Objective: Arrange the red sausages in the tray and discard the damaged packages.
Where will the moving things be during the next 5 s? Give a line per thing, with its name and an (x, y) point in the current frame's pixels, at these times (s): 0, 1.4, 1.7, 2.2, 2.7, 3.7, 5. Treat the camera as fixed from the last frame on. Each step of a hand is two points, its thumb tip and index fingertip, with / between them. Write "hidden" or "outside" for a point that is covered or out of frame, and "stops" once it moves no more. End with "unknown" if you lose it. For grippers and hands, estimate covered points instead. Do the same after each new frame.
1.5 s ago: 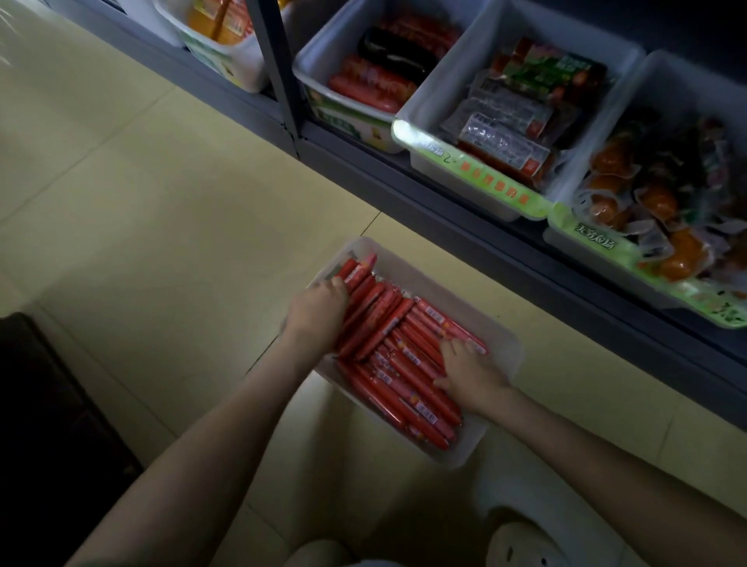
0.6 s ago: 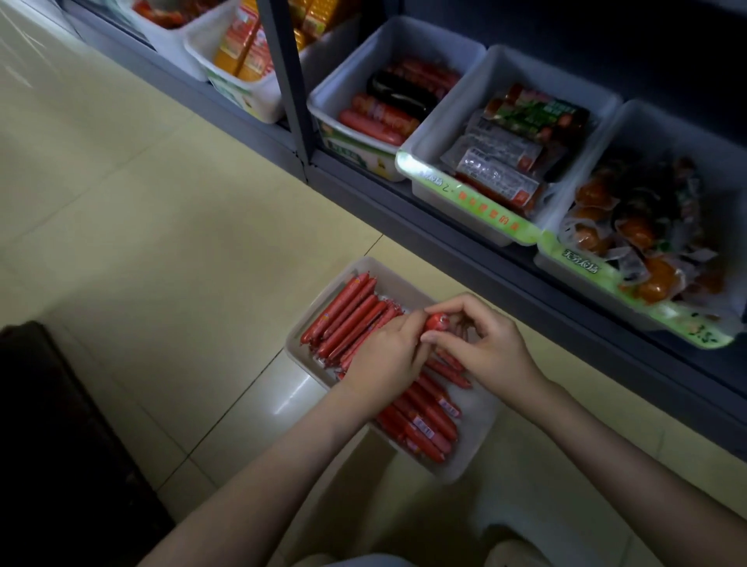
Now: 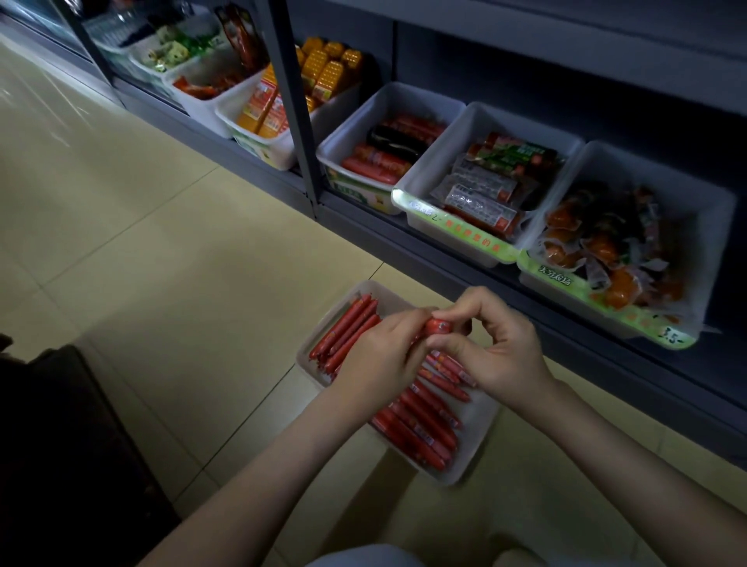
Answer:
red sausage stick: (432, 329) (436, 308) (435, 305) (354, 321) hidden hidden hidden
red sausage stick: (453, 366) (453, 366) (453, 366) (453, 366) (433, 349) (437, 294) (430, 308)
left hand: (438, 329)/(437, 318) (437, 319)/(436, 306) (440, 321)/(439, 311) (358, 324)/(355, 306) (377, 329)/(371, 311) (430, 309)/(427, 302) (426, 346)/(444, 332)
right hand: (429, 333)/(438, 318) (435, 312)/(441, 296) (434, 308)/(442, 288) (439, 355)/(439, 343) (441, 360)/(441, 354) (433, 302)/(428, 267) (435, 289)/(432, 271)

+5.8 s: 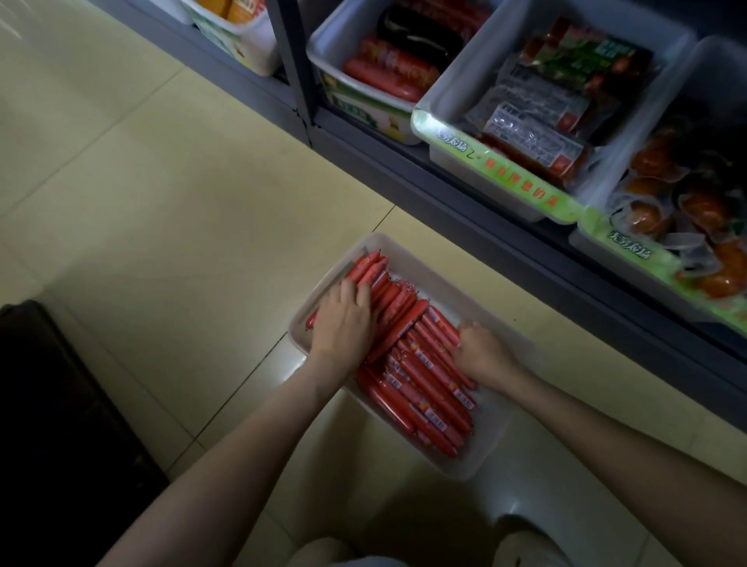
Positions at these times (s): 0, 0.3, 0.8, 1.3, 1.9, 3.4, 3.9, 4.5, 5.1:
red sausage stick: (363, 283) (354, 299) hidden hidden hidden hidden hidden hidden hidden
red sausage stick: (449, 330) (455, 326) (451, 304) (473, 319) (444, 299) (377, 290) hidden hidden hidden
red sausage stick: hidden hidden (473, 384) (473, 384) (473, 384) (445, 337) (464, 298) (488, 317) (432, 266)
left hand: (375, 306)/(364, 288) (424, 329)/(433, 300) (445, 304)/(431, 282) (489, 338)/(474, 312) (434, 262)/(489, 289) (361, 289)/(363, 290) (470, 329)/(457, 285) (525, 332)/(510, 289) (404, 235)/(444, 248)
right hand: (452, 343)/(460, 336) (439, 333)/(435, 313) (451, 325)/(434, 305) (459, 357)/(443, 314) (467, 326)/(450, 285) (457, 352)/(458, 346) (456, 312)/(461, 301) (540, 348)/(506, 326) (495, 323)/(488, 289)

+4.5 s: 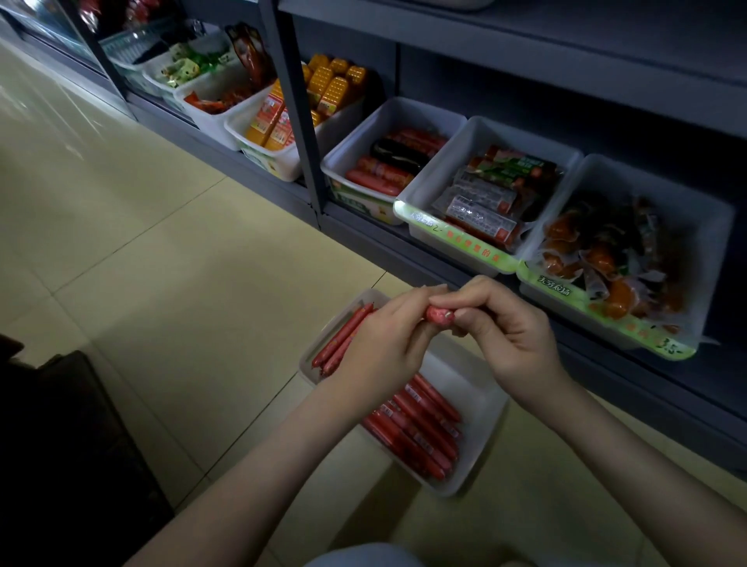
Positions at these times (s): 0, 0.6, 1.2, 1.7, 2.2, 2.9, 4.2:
red sausage stick: (438, 316) (402, 289) (442, 300) (360, 331) hidden hidden hidden
red sausage stick: hidden hidden (431, 390) (431, 390) (424, 375) (425, 323) (419, 339)
left hand: (446, 304)/(445, 291) (382, 266)/(407, 273) (421, 326)/(439, 315) (359, 345)/(349, 348) (397, 370)/(398, 350) (425, 326)/(422, 315) (430, 359)/(404, 319)
right hand: (450, 306)/(430, 294) (431, 303)/(422, 280) (445, 275)/(441, 268) (424, 369)/(433, 355) (426, 373)/(436, 379) (426, 327)/(418, 296) (438, 322)/(431, 305)

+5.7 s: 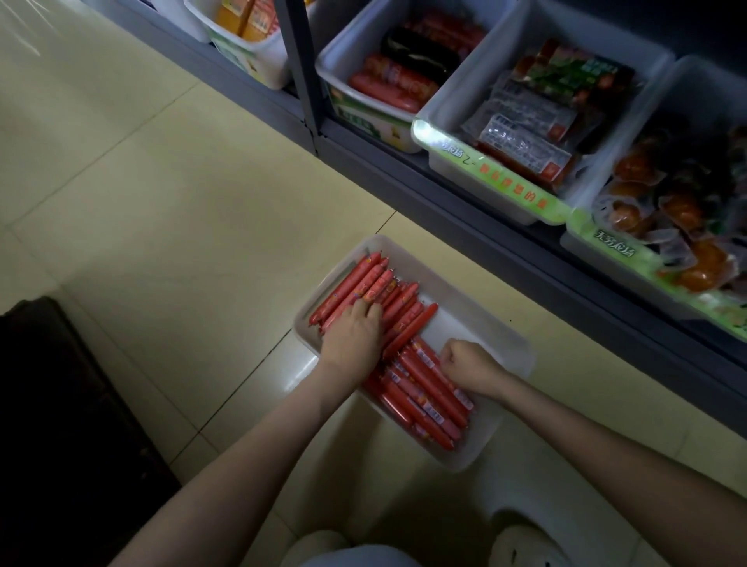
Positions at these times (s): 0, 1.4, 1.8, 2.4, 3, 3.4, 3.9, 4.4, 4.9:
red sausage stick: (444, 374) (461, 301) (434, 281) (385, 310) (518, 277) (400, 268) (368, 280) (360, 297) (360, 297)
red sausage stick: hidden hidden hidden hidden hidden (452, 369) (432, 358) (472, 338) (539, 327)
left hand: (379, 319)/(374, 310) (454, 295)/(456, 270) (445, 289)/(435, 270) (346, 249)/(370, 259) (477, 284)/(460, 254) (395, 281)/(388, 252) (364, 291)/(351, 283) (458, 354)/(452, 306) (493, 312)/(494, 285)
right hand: (439, 357)/(444, 365) (457, 311)/(455, 277) (439, 288)/(431, 256) (350, 323)/(321, 281) (466, 286)/(468, 247) (448, 296)/(456, 241) (421, 369)/(436, 373) (471, 330)/(478, 327) (532, 326)/(499, 303)

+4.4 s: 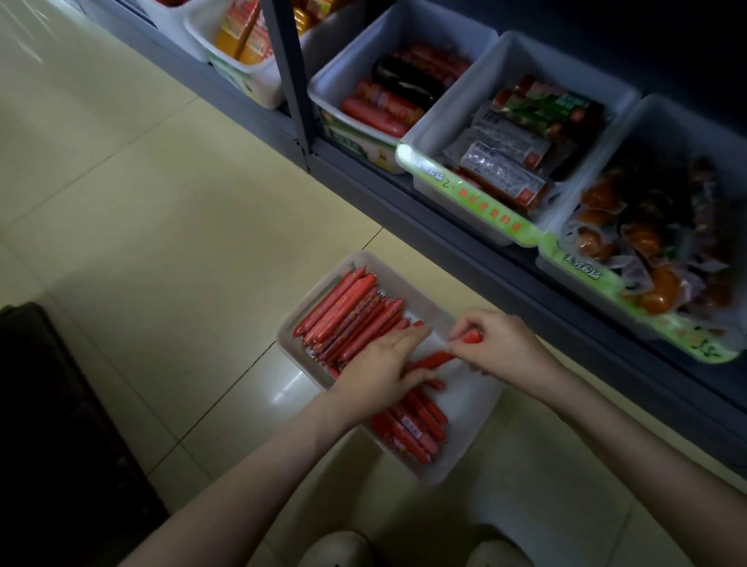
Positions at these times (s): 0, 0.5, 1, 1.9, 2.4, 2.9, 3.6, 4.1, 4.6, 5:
red sausage stick: (445, 353) (487, 345) (513, 371) (471, 337) (465, 327) (422, 290) (345, 301) hidden hidden hidden
red sausage stick: hidden (426, 403) (426, 403) (426, 403) (426, 403) (426, 403) (420, 371) (459, 315) (479, 324) (487, 323)
left hand: (434, 369)/(430, 322) (457, 330)/(460, 305) (484, 339)/(511, 331) (455, 301)/(484, 314) (446, 301)/(463, 294) (425, 265)/(429, 282) (375, 316)/(363, 305) (462, 333)/(449, 323) (481, 328)/(470, 301) (487, 323)/(476, 300)
right hand: (445, 346)/(452, 343) (480, 345)/(455, 322) (504, 365)/(488, 329) (455, 300)/(459, 228) (446, 332)/(434, 298) (457, 290)/(451, 294) (431, 369)/(436, 367) (455, 320)/(459, 311) (465, 346)/(497, 314) (495, 342)/(507, 311)

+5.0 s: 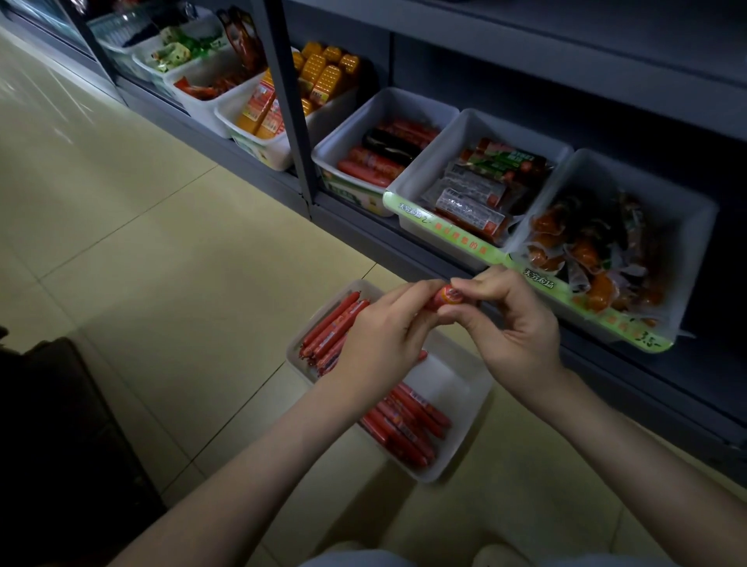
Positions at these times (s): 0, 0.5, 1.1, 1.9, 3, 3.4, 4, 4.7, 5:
red sausage stick: (445, 297) (428, 305) (419, 313) (385, 327) hidden hidden hidden hidden hidden
red sausage stick: hidden (419, 398) (419, 398) (419, 398) (424, 348) (418, 317) (414, 316) (410, 302) (395, 302)
left hand: (445, 298)/(439, 287) (429, 309)/(440, 302) (412, 304)/(433, 310) (366, 343)/(358, 335) (407, 375)/(403, 335) (424, 326)/(427, 325) (427, 320)/(437, 309) (419, 308)/(428, 300) (395, 278)/(423, 295)
right hand: (445, 300)/(451, 278) (430, 304)/(432, 298) (408, 319)/(398, 298) (404, 334)/(420, 303) (429, 345)/(431, 339) (422, 308)/(415, 303) (411, 322)/(407, 301) (400, 310)/(400, 283) (410, 308)/(396, 288)

